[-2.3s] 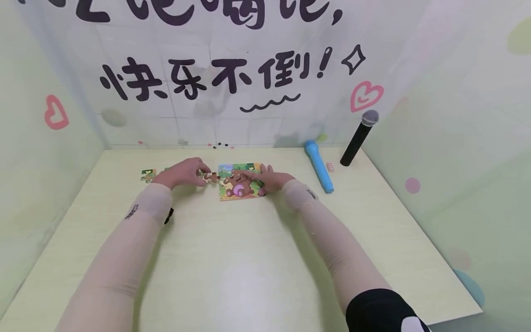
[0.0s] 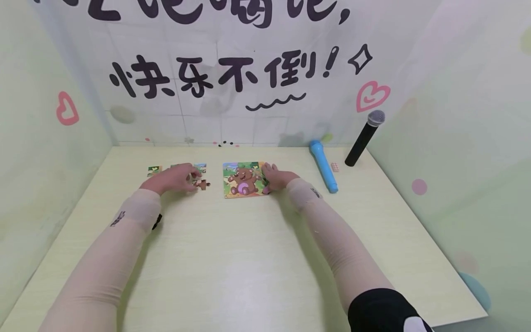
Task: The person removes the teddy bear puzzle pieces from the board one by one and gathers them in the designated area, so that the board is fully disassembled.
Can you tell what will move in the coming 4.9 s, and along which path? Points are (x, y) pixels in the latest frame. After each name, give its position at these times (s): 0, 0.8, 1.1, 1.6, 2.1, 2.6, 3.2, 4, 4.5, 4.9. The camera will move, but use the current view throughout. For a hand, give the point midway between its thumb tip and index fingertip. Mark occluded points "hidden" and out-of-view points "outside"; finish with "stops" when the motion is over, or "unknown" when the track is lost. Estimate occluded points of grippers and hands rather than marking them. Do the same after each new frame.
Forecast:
left hand: (199, 183) (217, 177) (227, 175) (239, 177) stops

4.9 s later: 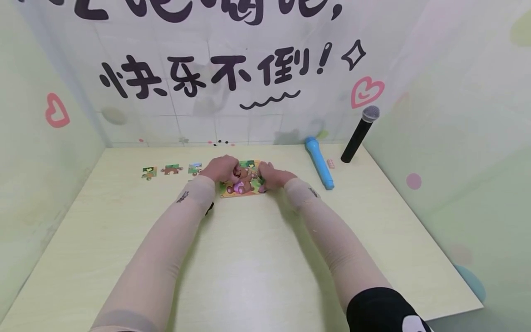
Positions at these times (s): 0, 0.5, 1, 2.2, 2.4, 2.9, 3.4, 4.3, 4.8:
brown jigsaw piece with bear's face: (244, 174) (244, 174) (238, 173) (182, 174) (175, 178) (169, 184) stops
left hand: (237, 178) (237, 177) (231, 175) (178, 178) (171, 181) (166, 188) (167, 186) (220, 174) (241, 178)

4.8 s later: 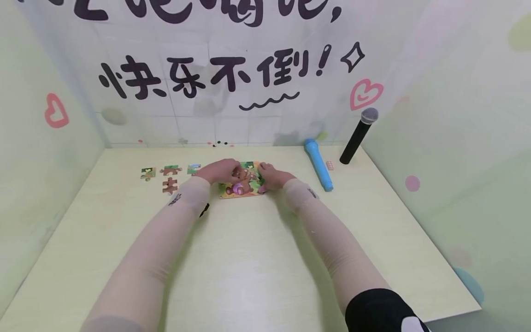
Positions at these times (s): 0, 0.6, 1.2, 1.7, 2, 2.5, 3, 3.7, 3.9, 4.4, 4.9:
green and brown jigsaw piece with bear's arm: (252, 175) (252, 175) (253, 175) (249, 174) (241, 173) (230, 174) (213, 176) (174, 175) (163, 176) (149, 184) (148, 189)
left hand: (240, 178) (249, 179) (249, 178) (244, 178) (236, 175) (225, 176) (208, 176) (171, 179) (161, 179) (142, 188) (144, 191)

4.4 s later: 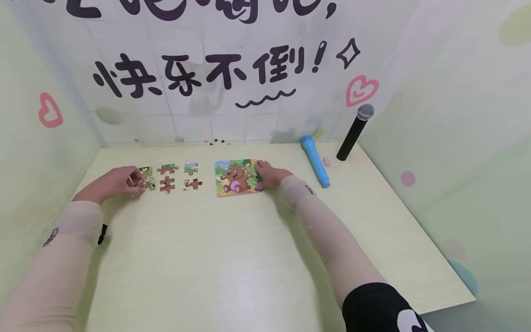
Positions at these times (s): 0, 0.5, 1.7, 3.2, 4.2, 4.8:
left hand: (139, 187) (141, 190) (221, 188) (223, 192) (225, 187) (215, 181)

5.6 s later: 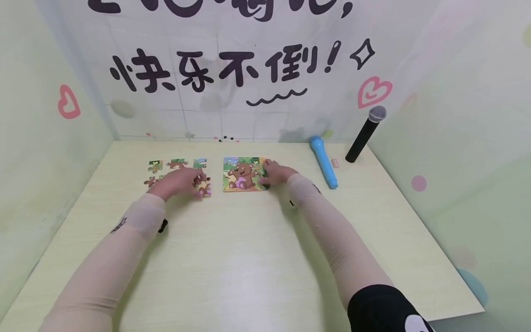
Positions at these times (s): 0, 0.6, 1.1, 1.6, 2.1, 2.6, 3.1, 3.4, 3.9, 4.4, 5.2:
jigsaw piece with bear's pink belly: (245, 183) (245, 183) (245, 183) (245, 183) (245, 183) (245, 183) (248, 185) (249, 185) (248, 184) (246, 182) (229, 180)
left hand: (204, 189) (201, 194) (197, 196) (200, 191) (223, 185) (244, 189) (245, 187) (246, 188) (245, 186) (243, 187) (226, 182)

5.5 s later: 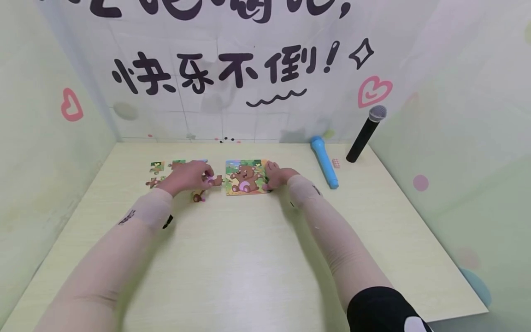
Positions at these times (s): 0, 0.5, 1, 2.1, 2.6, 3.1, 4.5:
jigsaw piece with bear's pink belly: (212, 181) (192, 184) (174, 191) (176, 199) stops
left hand: (212, 183) (190, 187) (174, 195) (191, 191) (231, 185) (248, 185) (254, 187)

